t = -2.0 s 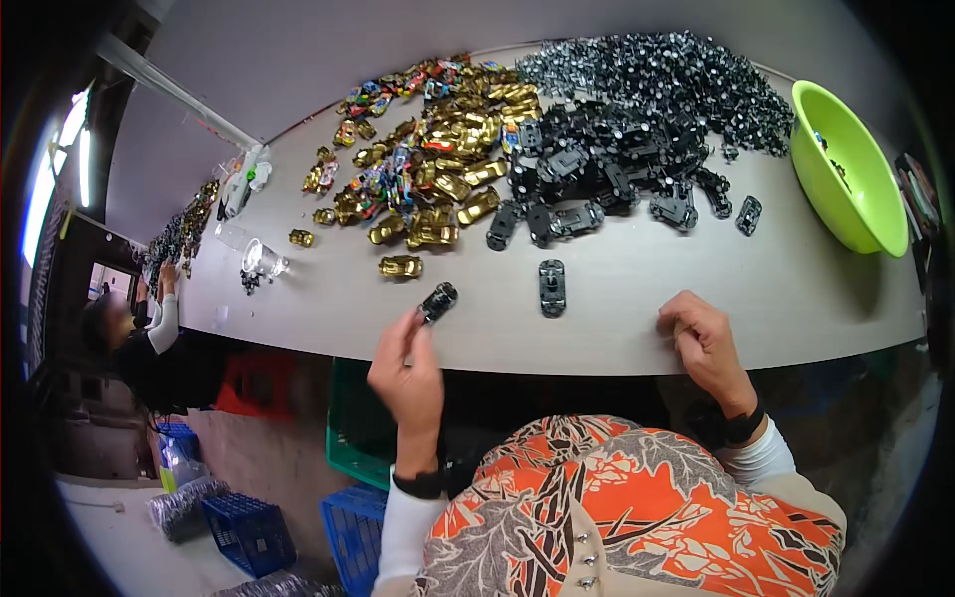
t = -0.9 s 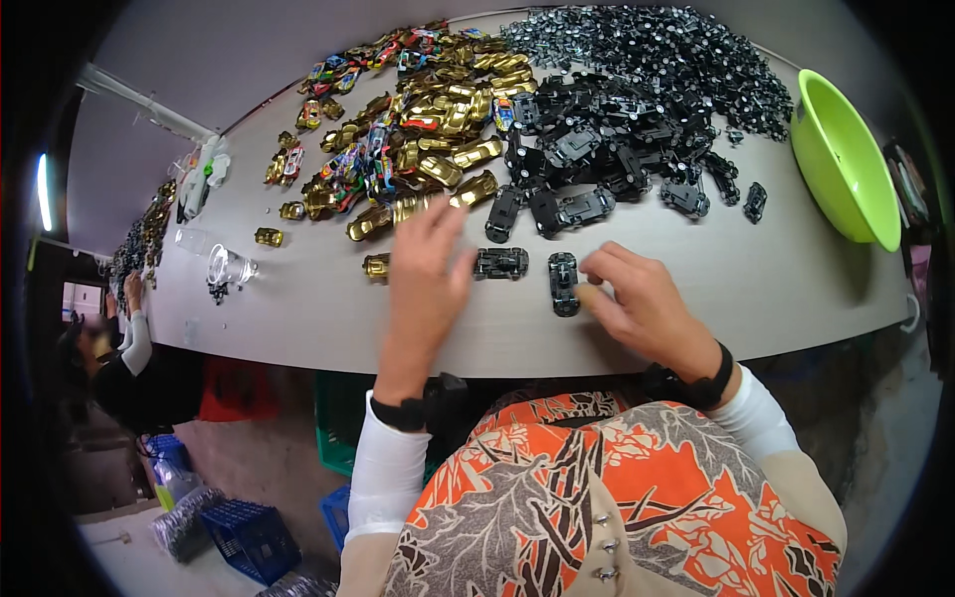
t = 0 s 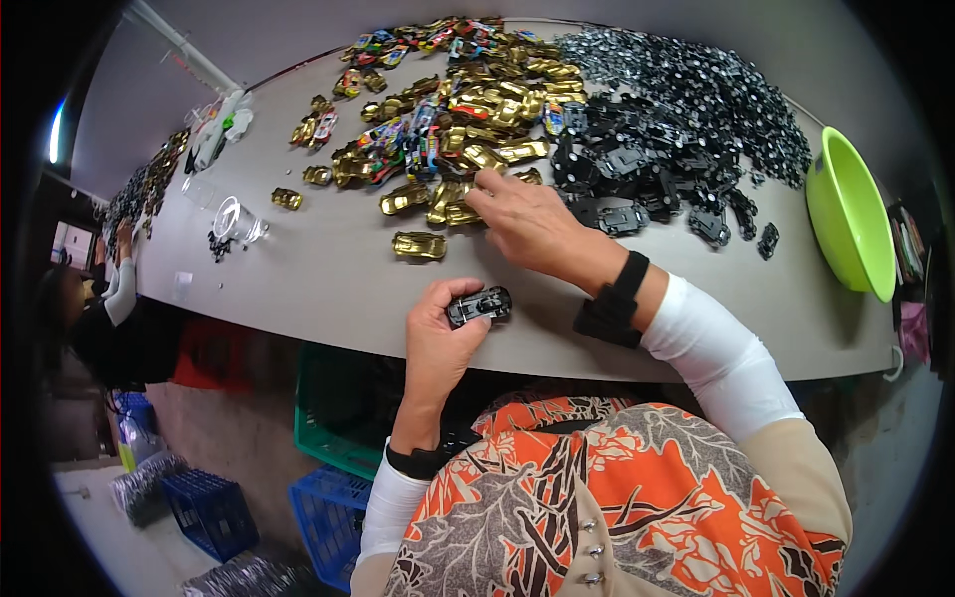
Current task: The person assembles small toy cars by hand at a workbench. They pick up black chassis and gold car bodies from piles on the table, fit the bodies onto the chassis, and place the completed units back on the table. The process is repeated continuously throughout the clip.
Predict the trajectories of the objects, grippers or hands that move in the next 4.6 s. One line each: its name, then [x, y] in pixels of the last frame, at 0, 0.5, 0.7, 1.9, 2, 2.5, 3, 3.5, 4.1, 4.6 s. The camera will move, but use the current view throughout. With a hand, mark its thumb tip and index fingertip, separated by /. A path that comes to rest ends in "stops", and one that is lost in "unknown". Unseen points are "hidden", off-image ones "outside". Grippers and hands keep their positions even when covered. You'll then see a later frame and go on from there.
black toy car chassis: [479, 307] [510, 299] [498, 296] [536, 293] [535, 287] [530, 284] [541, 289] [549, 288] [571, 297] [551, 310]
gold car body with red and blue top: hidden [534, 315] [552, 296] [568, 281] [566, 284] [590, 267] [576, 277] [567, 287] [573, 294] hidden
left hand: [482, 319]/[477, 288] [515, 308]/[514, 275] [508, 309]/[507, 276] [540, 301]/[535, 260] [535, 297]/[533, 254] [519, 291]/[517, 249] [531, 299]/[530, 251] [555, 309]/[548, 260] [572, 312]/[578, 282] [564, 331]/[557, 302]
right hand: [495, 220]/[487, 209] [572, 315]/[562, 301] [579, 309]/[560, 277] [571, 305]/[568, 272] [568, 310]/[564, 274] [586, 284]/[593, 231] [576, 307]/[573, 262] [579, 310]/[570, 274] [580, 299]/[581, 281] [647, 298]/[626, 272]

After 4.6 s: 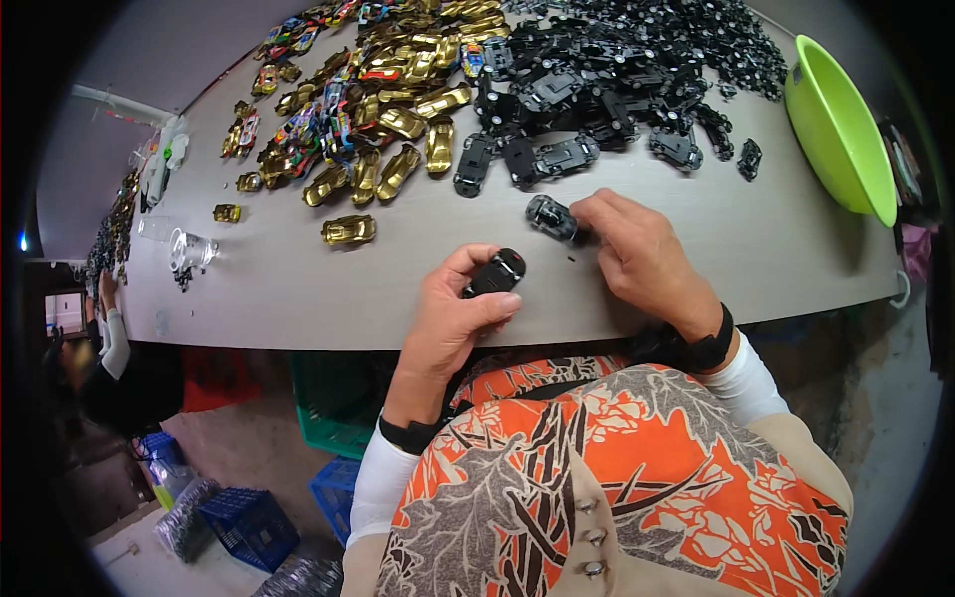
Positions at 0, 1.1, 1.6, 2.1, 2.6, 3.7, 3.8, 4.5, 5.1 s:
black toy car chassis: [495, 275] [525, 292] [525, 293] [519, 283] [512, 297] [363, 395] [359, 397] hidden hidden
black toy car chassis: [552, 218] [568, 210] [568, 210] [568, 210] [568, 210] [568, 212] [563, 212] [562, 238] [528, 235]
gold car body with green and white top: [349, 230] [349, 230] [349, 230] [349, 230] [349, 230] [349, 230] [349, 230] [418, 244] [538, 325]
left hand: [516, 295]/[506, 262] [537, 293]/[540, 278] [545, 299]/[546, 286] [519, 289]/[515, 259] [518, 300]/[528, 287] [372, 393]/[368, 373] [364, 394]/[359, 378] [435, 250]/[430, 228] [501, 227]/[504, 223]
right hand: [611, 242]/[580, 215] [571, 288]/[563, 288] [568, 295]/[553, 284] [569, 286]/[558, 283] [569, 283]/[566, 284] [591, 226]/[579, 209] [587, 224]/[577, 207] [579, 238]/[556, 207] [572, 238]/[572, 228]

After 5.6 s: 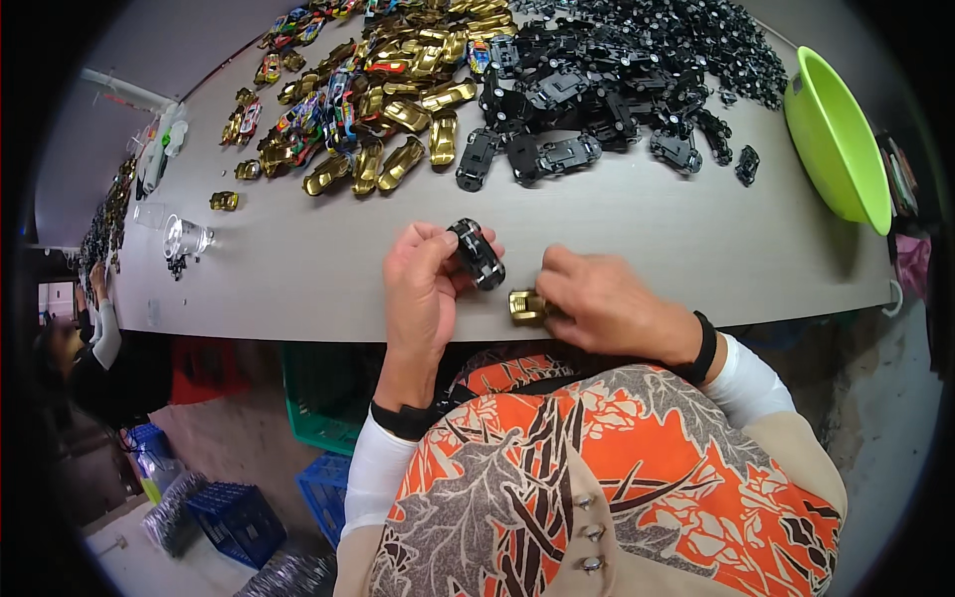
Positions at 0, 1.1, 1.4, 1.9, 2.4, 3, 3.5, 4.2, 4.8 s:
black toy car chassis: [477, 254] [474, 263] [469, 254] [531, 256] [484, 258] [517, 242] [514, 266] [499, 273] [508, 275]
gold car body with green and white top: [531, 306] [490, 247] [497, 247] [546, 246] [542, 269] [533, 275] [530, 272] [538, 262] [523, 277]
left hand: [447, 232]/[446, 237] [466, 238]/[469, 219] [488, 255]/[471, 222] [536, 285]/[522, 227] [484, 264]/[464, 213] [502, 261]/[497, 229] [507, 291]/[501, 232] [500, 283]/[486, 229] [513, 296]/[506, 242]
right hand: [558, 315]/[556, 292] [553, 276]/[563, 272] [553, 258]/[553, 254] [552, 240]/[544, 222] [552, 271]/[541, 234] [541, 281]/[529, 250] [546, 292]/[544, 272] [543, 280]/[548, 240] [540, 292]/[528, 257]

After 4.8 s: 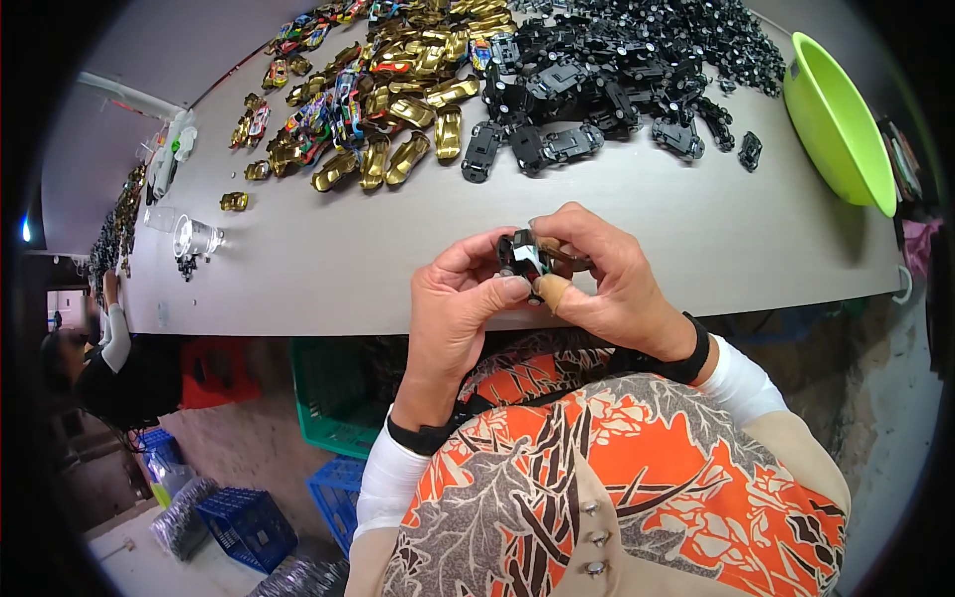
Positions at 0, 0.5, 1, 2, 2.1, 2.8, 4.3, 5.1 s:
black toy car chassis: [515, 261] [520, 261] [530, 256] [536, 299] [535, 299] [520, 287] [379, 378] hidden
black toy car chassis: [571, 143] [571, 143] [571, 143] [571, 143] [571, 143] [571, 143] [567, 150] [517, 259]
left hand: [520, 282]/[513, 230] [528, 277]/[525, 229] [524, 274]/[524, 229] [550, 308]/[552, 295] [550, 307]/[551, 294] [524, 270]/[529, 262] [387, 383]/[382, 363] [497, 277]/[501, 246]
right hand: [547, 277]/[534, 241] [544, 283]/[527, 251] [542, 274]/[538, 243] [567, 297]/[560, 286] [567, 297]/[560, 286] [578, 284]/[575, 271] [601, 153]/[582, 140] [534, 232]/[522, 221]

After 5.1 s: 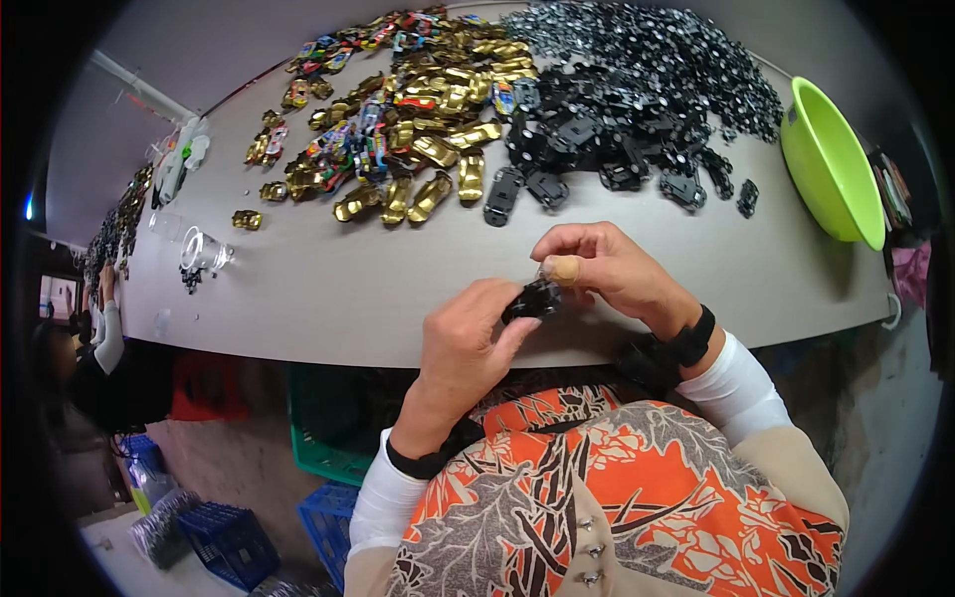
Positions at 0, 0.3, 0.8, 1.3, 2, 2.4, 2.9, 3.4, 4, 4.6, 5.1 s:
black toy car chassis: [533, 301] [431, 317] [409, 323] [485, 309] [548, 319] [557, 317] [535, 303] [523, 297] [527, 308] stops
gold car body with blue patterned top: [430, 197] [430, 197] [447, 255] [532, 277] [585, 274] [578, 269] [557, 296] [567, 295] [556, 298] [539, 313] [543, 318]
left hand: [514, 318]/[520, 289] [440, 330]/[426, 313] [424, 316]/[412, 299] [504, 283]/[505, 276] [569, 315]/[564, 303] [570, 313]/[573, 297] [530, 296]/[531, 259] [516, 289]/[510, 254] [526, 310]/[518, 266] [535, 331]/[528, 281] [525, 315]/[529, 286]
right hand: [552, 277]/[540, 266] [484, 210]/[475, 203] [471, 275]/[476, 267] [575, 291]/[584, 282] [608, 268]/[607, 259] [588, 269]/[583, 250] [563, 316]/[558, 284] [572, 309]/[571, 272] [564, 318]/[561, 287] [551, 332]/[536, 298] [551, 334]/[542, 301]

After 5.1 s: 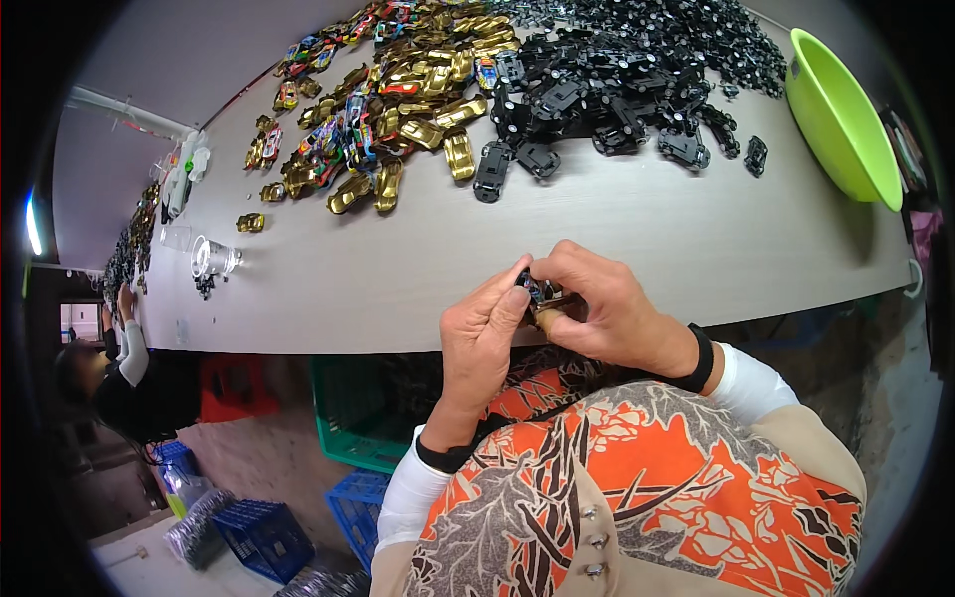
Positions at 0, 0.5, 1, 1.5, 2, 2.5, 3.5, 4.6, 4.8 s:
black toy car chassis: [527, 290] [538, 286] [581, 271] [559, 286] [541, 316] [544, 311] [552, 318] [484, 351] [431, 386]
gold car body with blue patterned top: [539, 294] [548, 289] [590, 270] hidden hidden hidden hidden [493, 350] [439, 381]
small metal pry tool: hidden hidden hidden hidden [577, 308] [579, 297] [582, 311] [548, 295] [560, 262]
left hand: [520, 292]/[526, 262] [529, 294]/[532, 266] [573, 291]/[572, 250] [565, 293]/[570, 276] [557, 320]/[559, 308] [558, 321]/[558, 302] [558, 326]/[564, 315] [490, 351]/[499, 338] [441, 392]/[442, 372]
right hand: [549, 309]/[535, 277] [557, 301]/[554, 277] [579, 292]/[579, 264] [592, 277]/[597, 284] [585, 312]/[582, 313] [574, 308]/[565, 300] [585, 311]/[581, 300] [562, 298]/[541, 287] [569, 263]/[550, 258]

